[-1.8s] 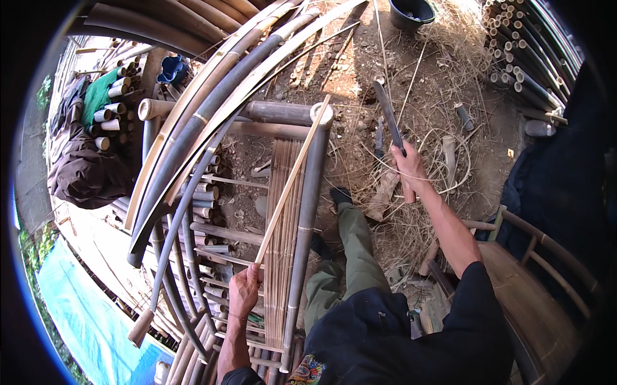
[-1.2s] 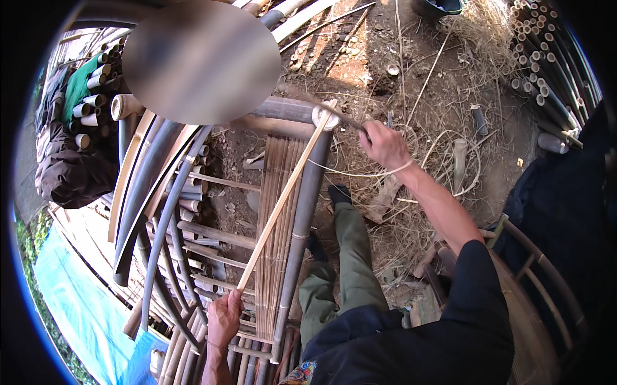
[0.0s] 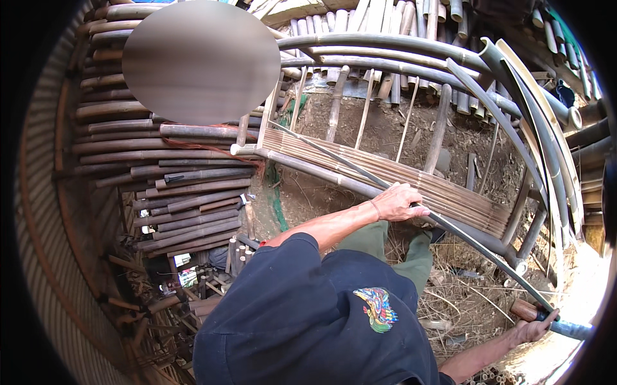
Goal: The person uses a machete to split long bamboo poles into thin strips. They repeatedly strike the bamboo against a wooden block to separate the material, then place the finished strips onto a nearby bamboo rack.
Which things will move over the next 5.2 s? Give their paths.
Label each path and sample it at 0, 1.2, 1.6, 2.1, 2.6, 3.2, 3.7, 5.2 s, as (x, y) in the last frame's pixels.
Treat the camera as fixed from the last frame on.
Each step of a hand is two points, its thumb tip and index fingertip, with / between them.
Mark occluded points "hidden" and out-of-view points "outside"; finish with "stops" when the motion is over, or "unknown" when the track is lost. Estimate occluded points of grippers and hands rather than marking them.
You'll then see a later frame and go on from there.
machete with a wooden handle: (574, 330) (526, 305) (494, 213) (488, 213) (492, 218) (471, 246) (447, 272) hidden
thin pale bamboo strip: (410, 200) (421, 179) (426, 171) (417, 171) (405, 169) (392, 167) (383, 165) (430, 169)
left hand: (427, 215)/(415, 208) (418, 174)/(408, 172) (424, 167)/(411, 165) (425, 168)/(411, 166) (406, 174)/(409, 159) (393, 175)/(390, 157) (360, 161)/(359, 142) (498, 173)/(496, 165)
right hand: (555, 312)/(554, 306) (522, 292)/(539, 299) (474, 234)/(488, 223) (468, 232)/(483, 222) (476, 234)/(489, 221) (410, 323)/(413, 319) (436, 281)/(448, 275) (377, 310)/(371, 314)

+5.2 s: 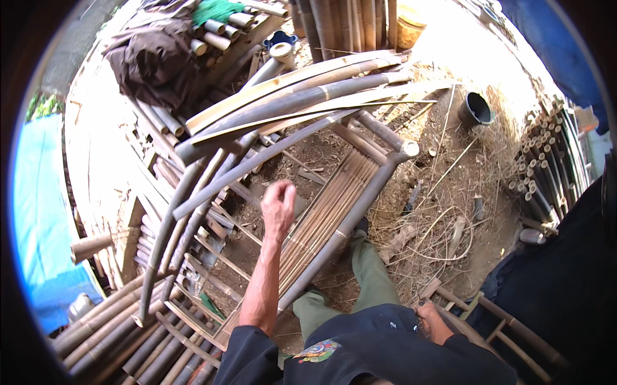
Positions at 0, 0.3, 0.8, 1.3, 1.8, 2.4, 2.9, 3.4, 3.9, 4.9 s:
machete with a wooden handle: hidden hidden hidden (446, 247) (418, 287) (496, 305) (427, 342) (456, 324) (509, 292) (458, 346)
thin dark-skinned bamboo strip: (313, 113) (340, 112) (412, 82) (244, 284) (348, 309) (425, 312) (439, 326) (440, 339) (445, 340) (453, 346)
left hand: (286, 185)/(282, 182) (227, 128)/(230, 136) (182, 73)/(204, 43) unknown
right hand: (416, 306)/(419, 312) (421, 295)/(423, 300) (417, 285)/(417, 290) (443, 249)/(421, 239) (392, 291)/(384, 294) (481, 330)/(490, 318) (434, 353)/(444, 341) (455, 344)/(459, 329) (498, 309)/(493, 310) (452, 368)/(458, 349)

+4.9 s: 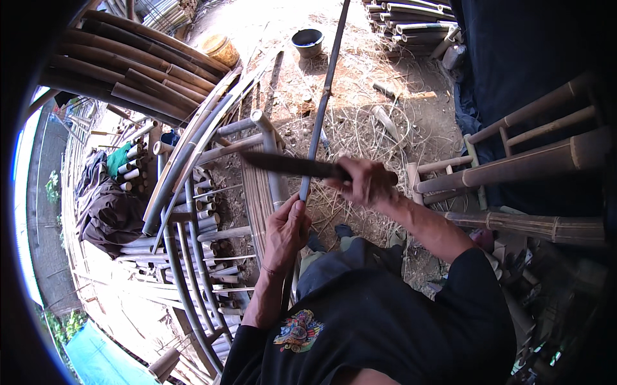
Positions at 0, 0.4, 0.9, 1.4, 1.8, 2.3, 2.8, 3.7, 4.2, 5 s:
machete with a wooden handle: (304, 167) (322, 129) (336, 106) (397, 29) (364, 75) (309, 143) (294, 111) (327, 102) (333, 120) (329, 89)
thin dark-skinned bamboo strip: (308, 173) (318, 171) (326, 163) (339, 169) (198, 165) (215, 216) (285, 200) (300, 203) (288, 214) (302, 208)
left hand: (301, 200)/(308, 191) (305, 223)/(310, 211) (306, 242)/(308, 228) (278, 311)/(285, 303) (214, 204)/(218, 205) (249, 186)/(259, 179) (275, 249)/(283, 244) (274, 309)/(273, 303) (276, 286)/(279, 272) (279, 314)/(282, 298)
right hand: (326, 188)/(341, 173) (343, 160)/(355, 156) (354, 138)/(369, 137) (417, 51)/(426, 66) (364, 95)/(370, 104) (293, 147)/(286, 158) (301, 138)/(315, 145) (337, 125)/(358, 129) (345, 143)/(365, 144) (344, 118)/(363, 124)

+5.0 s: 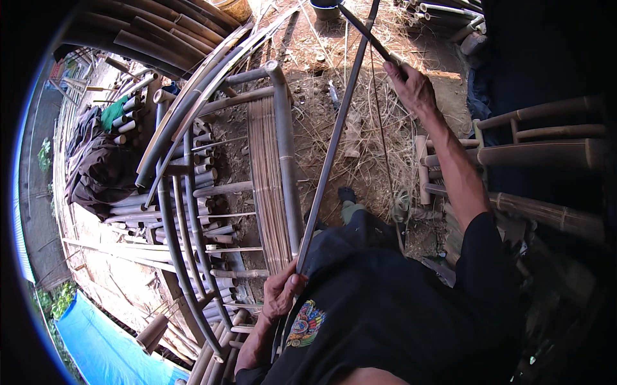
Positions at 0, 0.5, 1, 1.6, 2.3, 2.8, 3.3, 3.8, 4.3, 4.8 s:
machete with a wooden handle: (371, 38) (322, 77) (320, 76) (403, 19) (447, 40) (325, 125) (366, 70) (424, 45) (421, 119) (453, 186)
thin dark-skinned bamboo strip: (331, 154) (308, 116) (312, 134) (344, 143) (324, 144) (317, 152) (329, 159) (337, 163) (350, 194) (348, 162)
left hand: (297, 275)/(299, 256) (301, 139)/(309, 125) (300, 181)/(301, 164) (278, 285)/(285, 274) (292, 244)/(298, 241) (315, 179)/(312, 174) (308, 232)/(308, 226) (272, 298)/(275, 305) (251, 233)/(230, 240) (279, 126)/(263, 107)
right hand: (386, 67)/(398, 80) (351, 114)/(362, 106) (342, 104)/(360, 100) (421, 37)/(431, 51) (451, 56)/(454, 79) (346, 148)/(365, 144) (380, 96)/(394, 102) (432, 54)/(441, 72) (436, 113)/(405, 136) (447, 244)/(424, 216)

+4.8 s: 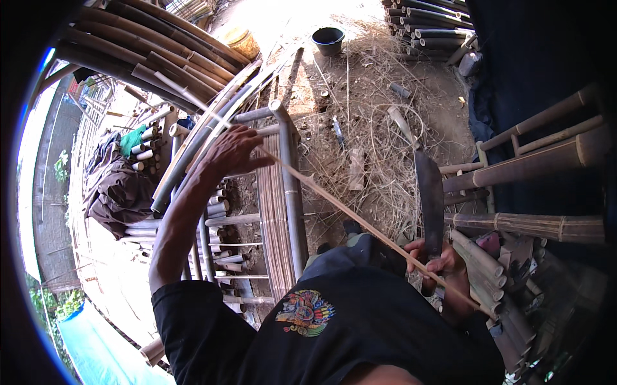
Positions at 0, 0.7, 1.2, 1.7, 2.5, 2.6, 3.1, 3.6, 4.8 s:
machete with a wooden handle: (432, 212) (383, 219) (377, 240) (360, 286) (392, 294) (407, 277) (393, 273) (350, 251) (296, 135)
thin dark-skinned bamboo strip: (328, 195) (348, 236) (271, 273) (303, 297) (368, 308) (384, 269) (361, 284) (349, 307) (217, 110)
left hand: (270, 164)/(257, 147) outside/(394, 377) (339, 307)/(353, 320) (315, 293)/(294, 298) (370, 310)/(356, 307) (375, 358)/(359, 370) (505, 232)/(473, 179) (309, 343)/(311, 266) (42, 201)/(84, 159)
right hand: (426, 270)/(405, 243) (369, 233)/(364, 224) (371, 209)/(366, 215) (379, 345)/(376, 330) (410, 338)/(411, 324) (420, 324)/(423, 312) (407, 303)/(410, 293) (369, 280)/(376, 273) (317, 168)/(316, 149)

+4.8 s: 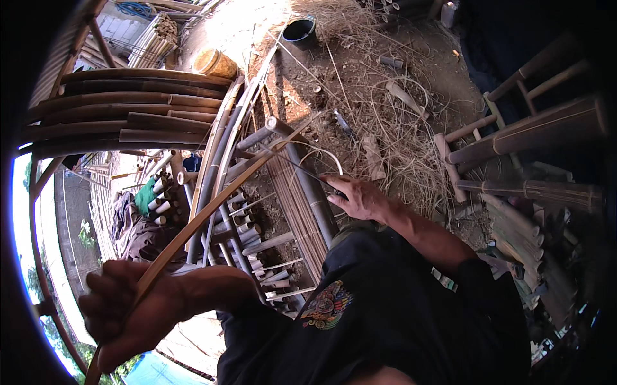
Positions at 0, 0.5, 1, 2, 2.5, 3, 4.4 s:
machete with a wooden handle: (301, 169) (350, 223) (312, 240) (316, 176) (327, 170) (349, 149) (362, 152)
thin dark-skinned bamboo strip: (207, 212) (267, 229) (342, 246) (302, 199) (267, 174) (292, 142) (353, 127)
right hand: (332, 197)/(325, 176) (397, 254)/(389, 232) (372, 262)/(378, 253) (339, 203)/(349, 203) (347, 188)/(350, 185) (371, 166)/(378, 167) (368, 150)/(372, 155)

